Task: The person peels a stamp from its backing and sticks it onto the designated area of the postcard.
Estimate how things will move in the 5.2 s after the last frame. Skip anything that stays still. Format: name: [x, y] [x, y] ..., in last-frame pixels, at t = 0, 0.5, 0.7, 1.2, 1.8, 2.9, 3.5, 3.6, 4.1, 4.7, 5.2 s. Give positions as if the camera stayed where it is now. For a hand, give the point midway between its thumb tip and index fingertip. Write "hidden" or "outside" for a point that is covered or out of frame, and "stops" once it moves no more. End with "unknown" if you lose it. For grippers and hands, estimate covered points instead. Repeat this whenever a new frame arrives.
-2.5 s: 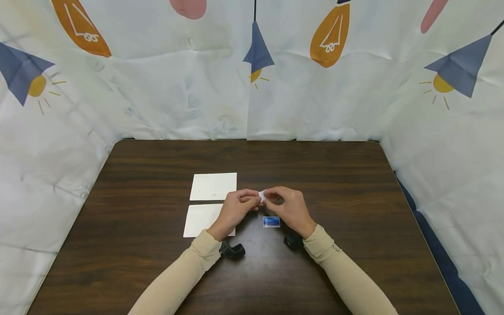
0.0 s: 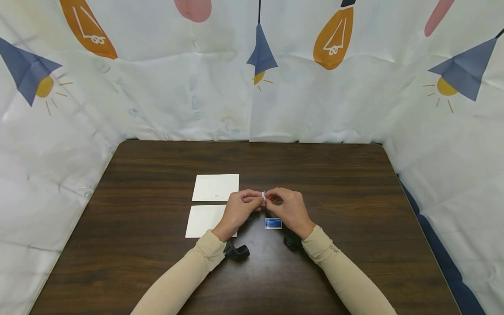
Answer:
right hand: [257, 201] [257, 200] [257, 200] [259, 198] [258, 199] [259, 200] [259, 199] [261, 198] [263, 199] [264, 198] [267, 197]

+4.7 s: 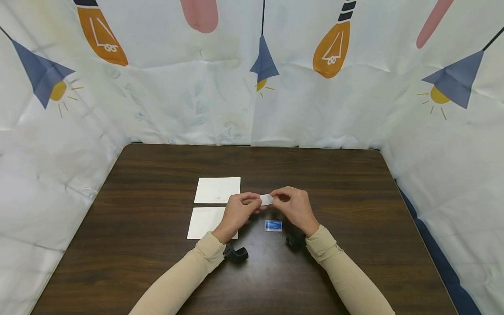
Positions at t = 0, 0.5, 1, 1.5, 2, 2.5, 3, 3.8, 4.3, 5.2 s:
white stamp backing paper: [270, 197] [274, 197] [275, 196] [279, 195] [281, 194] [282, 195] [281, 199] stops
right hand: [265, 199] [268, 198] [269, 197] [273, 197] [275, 195] [277, 196] [278, 199] [281, 198] [281, 196] [273, 200]

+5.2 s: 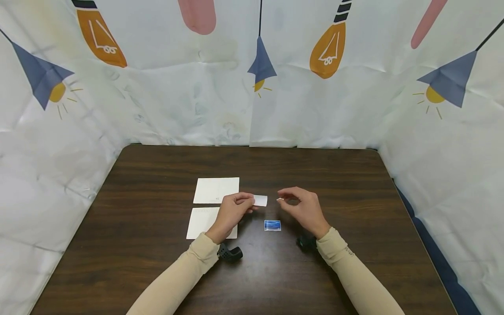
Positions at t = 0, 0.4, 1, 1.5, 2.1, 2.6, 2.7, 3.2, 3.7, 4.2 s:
landscape picture stamp: [260, 200] [261, 202] [262, 202] [264, 202] [264, 202] [263, 201] [262, 201] [258, 196] [254, 193] [248, 187]
left hand: [248, 201] [249, 201] [250, 201] [252, 202] [252, 202] [251, 201] [250, 201] [241, 196] [227, 190] [204, 184]
right hand: [271, 199] [266, 203] [264, 205] [264, 206] [262, 209] [261, 207] [259, 207] [256, 202] [254, 198] [248, 192]

